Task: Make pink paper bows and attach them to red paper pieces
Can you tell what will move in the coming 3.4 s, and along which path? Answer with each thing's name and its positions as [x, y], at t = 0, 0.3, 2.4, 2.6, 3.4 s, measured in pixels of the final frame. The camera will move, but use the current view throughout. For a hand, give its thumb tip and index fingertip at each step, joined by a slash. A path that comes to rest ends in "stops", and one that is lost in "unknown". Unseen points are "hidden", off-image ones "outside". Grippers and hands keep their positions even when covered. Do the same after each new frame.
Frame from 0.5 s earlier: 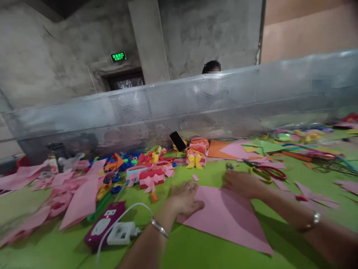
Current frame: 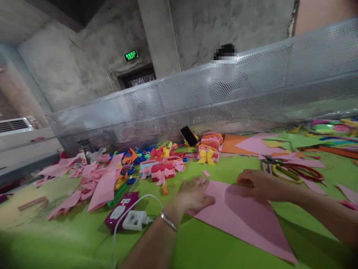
pink paper sheet: [242, 217] [242, 217] hidden hidden [232, 188]

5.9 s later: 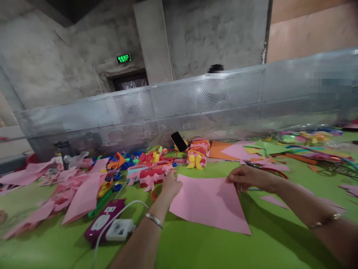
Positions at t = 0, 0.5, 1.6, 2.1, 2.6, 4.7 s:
pink paper sheet: [208, 202] [207, 193] [211, 219] [218, 225] [210, 226] [217, 221]
left hand: [181, 186]/[177, 172] [180, 182]/[182, 175] [190, 190]/[190, 192] [196, 187]/[197, 191] [202, 194]/[200, 192] [202, 191]/[201, 192]
right hand: [227, 180]/[228, 186] [231, 179]/[225, 177] [241, 241]/[218, 249] [209, 232]/[191, 206] [213, 224]/[201, 215] unknown

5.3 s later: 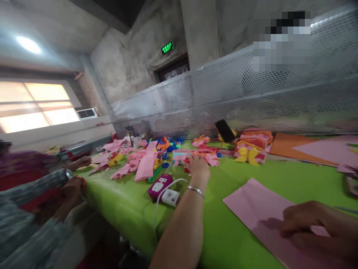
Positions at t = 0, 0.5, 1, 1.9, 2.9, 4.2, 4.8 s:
pink paper sheet: [291, 228] [311, 236] stops
red paper piece with pink bow: [196, 159] [250, 161] [278, 172] [273, 170] [287, 146] [270, 156] [279, 155]
left hand: [203, 170]/[201, 157] [249, 172]/[248, 151] [273, 192]/[272, 157] [273, 185]/[269, 158] [267, 162]/[255, 155] [282, 168]/[253, 156] [273, 166]/[258, 154]

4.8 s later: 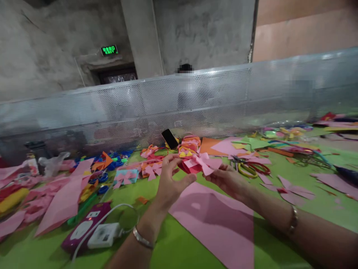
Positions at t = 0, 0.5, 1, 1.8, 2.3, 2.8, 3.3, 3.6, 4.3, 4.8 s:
red paper piece with pink bow: [197, 164] [198, 167] [195, 167] [198, 166] [195, 165] [195, 166] [196, 165] [196, 164] [158, 165] [154, 170]
right hand: [209, 169]/[209, 169] [210, 169]/[207, 164] [205, 174]/[207, 173] [208, 166]/[208, 170] [209, 168]/[209, 173] [209, 171]/[208, 175] [209, 170]/[208, 174] [208, 168]/[208, 171] [210, 181]/[204, 176] [211, 184]/[206, 184]

